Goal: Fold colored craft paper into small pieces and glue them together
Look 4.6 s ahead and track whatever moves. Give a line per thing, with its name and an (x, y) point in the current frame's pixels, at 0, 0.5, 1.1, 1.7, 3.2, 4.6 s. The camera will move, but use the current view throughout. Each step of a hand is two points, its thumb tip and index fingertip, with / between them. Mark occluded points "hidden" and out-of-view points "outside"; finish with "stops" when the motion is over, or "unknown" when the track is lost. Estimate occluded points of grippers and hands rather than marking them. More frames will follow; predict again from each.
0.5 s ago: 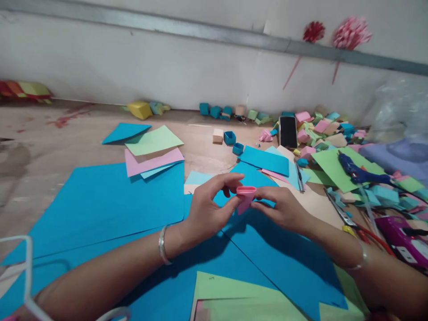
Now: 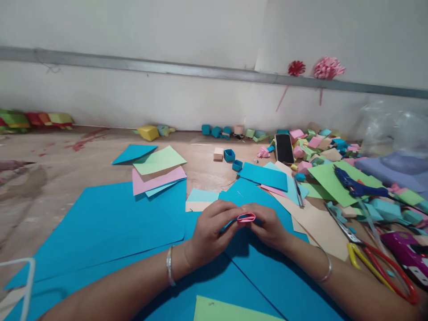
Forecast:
folded pink paper: (246, 219) (249, 222) (256, 230) (260, 247) (249, 231) (248, 230)
left hand: (241, 222)/(250, 214) (241, 229)/(255, 217) (248, 240)/(262, 225) (254, 256)/(270, 244) (248, 233)/(256, 225) (248, 228)/(250, 228)
right hand: (244, 222)/(235, 217) (239, 231)/(236, 232) (240, 240)/(241, 244) (236, 254)/(227, 240) (256, 228)/(253, 228) (259, 224)/(260, 226)

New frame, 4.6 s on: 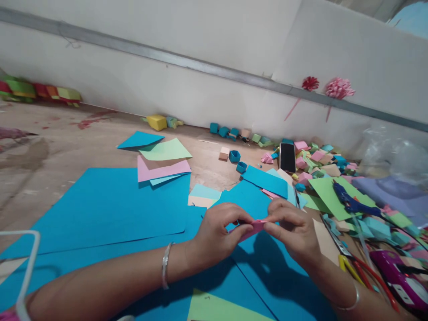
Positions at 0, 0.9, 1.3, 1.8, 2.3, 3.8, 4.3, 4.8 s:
folded pink paper: (254, 228) (251, 224) (247, 195) (249, 204) (257, 222) (249, 227) stops
left hand: (255, 227)/(256, 227) (257, 226)/(249, 219) (256, 226)/(253, 215) (249, 212)/(251, 216) (252, 222)/(254, 224) (256, 226)/(255, 223) (254, 221)/(253, 224) (255, 223)/(252, 227)
right hand: (265, 224)/(266, 226) (270, 220)/(263, 220) (261, 207)/(261, 208) (253, 222)/(252, 226) (267, 214)/(268, 221) (259, 224)/(258, 212) (259, 223)/(257, 214) (259, 227)/(258, 232)

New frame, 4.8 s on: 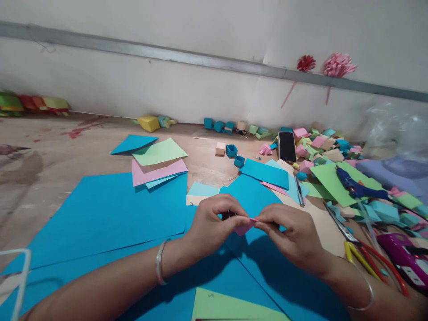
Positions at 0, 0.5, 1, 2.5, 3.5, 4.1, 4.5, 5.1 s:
folded pink paper: (245, 226) (246, 222) (244, 209) (242, 218) (245, 218) (242, 216) (241, 218) (245, 216)
left hand: (251, 220)/(249, 225) (251, 228)/(254, 227) (246, 214)/(242, 203) (231, 213)/(235, 216) (247, 238)/(237, 220) (242, 238)/(223, 228) (229, 214)/(225, 222) (230, 224)/(231, 225)
right hand: (257, 223)/(256, 228) (257, 208)/(260, 215) (258, 195)/(256, 197) (250, 212)/(251, 214) (261, 220)/(259, 221) (261, 223)/(257, 218) (261, 223)/(257, 218) (246, 236)/(233, 225)

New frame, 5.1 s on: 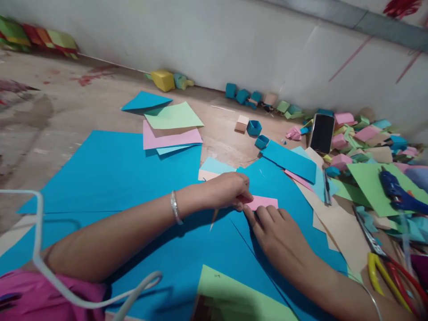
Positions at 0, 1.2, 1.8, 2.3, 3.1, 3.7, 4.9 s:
folded pink paper: (261, 203) (254, 202) (255, 203) (253, 204) (253, 207) (252, 201) (255, 199)
left hand: (242, 208)/(244, 209) (239, 229)/(244, 210) (236, 222)/(241, 211) (237, 231)/(243, 211) (242, 197)/(248, 191) (237, 196)/(243, 196) (243, 233)/(240, 207)
right hand: (259, 224)/(245, 209) (268, 223)/(254, 202) (285, 220)/(271, 198) (275, 209)/(271, 191) (271, 203)/(261, 202) (270, 208)/(264, 206) (274, 213)/(263, 207)

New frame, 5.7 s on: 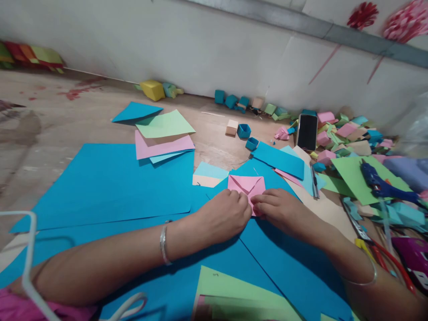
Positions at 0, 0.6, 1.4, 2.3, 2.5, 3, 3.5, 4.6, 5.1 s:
folded pink paper: (247, 192) (250, 192) (248, 190) (249, 192) (249, 199) (250, 199) (251, 194) (257, 204) (257, 204)
left hand: (242, 214)/(241, 213) (242, 194)/(243, 196) (239, 191)/(239, 188) (239, 193)/(242, 177) (237, 194)/(239, 193) (237, 210)/(238, 206) (244, 193)/(240, 194) (252, 208)/(253, 212) (254, 217)/(253, 220)

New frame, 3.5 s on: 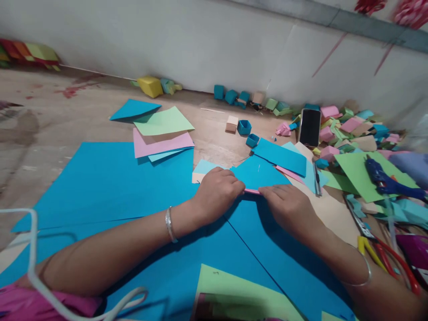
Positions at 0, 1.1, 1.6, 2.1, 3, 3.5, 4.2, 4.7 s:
folded pink paper: (251, 192) (257, 202) (257, 203) (263, 204) (263, 212) (266, 216) (254, 225) (256, 186)
left hand: (243, 191)/(240, 192) (252, 206)/(253, 211) (253, 215)/(253, 219) (266, 210)/(259, 222) (265, 209)/(255, 233) (272, 220)/(261, 240) (264, 214)/(257, 221) (253, 192)/(245, 189)
right hand: (268, 196)/(259, 191) (279, 201)/(269, 201) (269, 206)/(264, 202) (271, 203)/(271, 207) (270, 207)/(269, 208) (276, 202)/(276, 215) (268, 207)/(265, 216) (283, 183)/(278, 186)

